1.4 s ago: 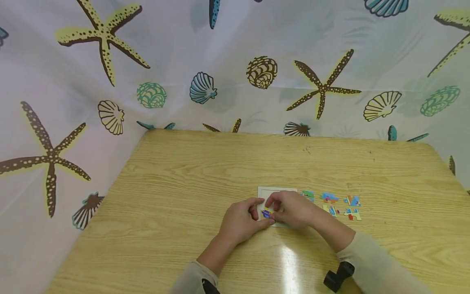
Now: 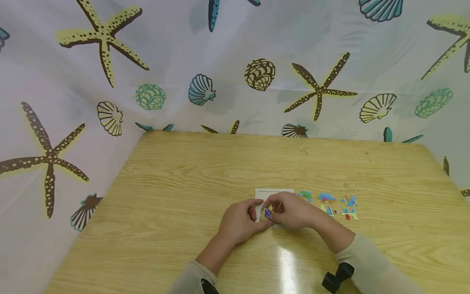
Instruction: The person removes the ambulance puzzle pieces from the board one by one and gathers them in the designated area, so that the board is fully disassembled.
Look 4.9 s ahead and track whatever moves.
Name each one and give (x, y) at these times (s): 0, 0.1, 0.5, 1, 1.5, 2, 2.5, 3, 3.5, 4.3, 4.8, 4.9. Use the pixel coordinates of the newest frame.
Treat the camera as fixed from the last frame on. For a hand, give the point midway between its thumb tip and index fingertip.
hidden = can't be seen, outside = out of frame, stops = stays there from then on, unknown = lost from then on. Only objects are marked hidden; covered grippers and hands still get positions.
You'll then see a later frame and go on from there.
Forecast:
puzzle piece with purple-blue patch: (268, 213) (270, 213) (277, 213) (293, 217) (307, 223) (307, 227) hidden hidden hidden hidden hidden hidden
puzzle piece with blue wheel and dark tab: hidden hidden hidden (275, 218) (275, 218) (275, 218) (275, 218) (275, 218) (275, 217) (280, 217) (299, 219) (303, 220)
right hand: (251, 208) (253, 208) (262, 203) (278, 208) (287, 212) (288, 216) (272, 210) (263, 211) (263, 212) (267, 211) (284, 211) (286, 211)

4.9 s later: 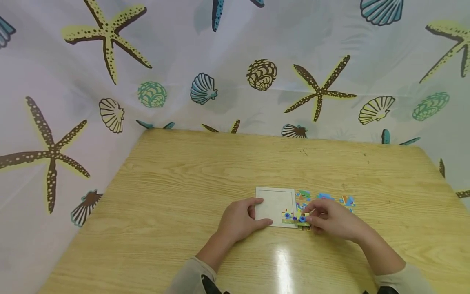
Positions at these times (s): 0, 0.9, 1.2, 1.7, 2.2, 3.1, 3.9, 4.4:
puzzle piece with blue wheel and dark tab: (302, 219) (325, 225) stops
yellow corner puzzle piece with blue wheel: (287, 216) (287, 216) (287, 216) (287, 216) (288, 216) (284, 216) (305, 218) (327, 222)
right hand: (286, 210) (307, 215) (312, 218) (290, 211) (272, 209) (270, 211) (286, 207) (304, 210)

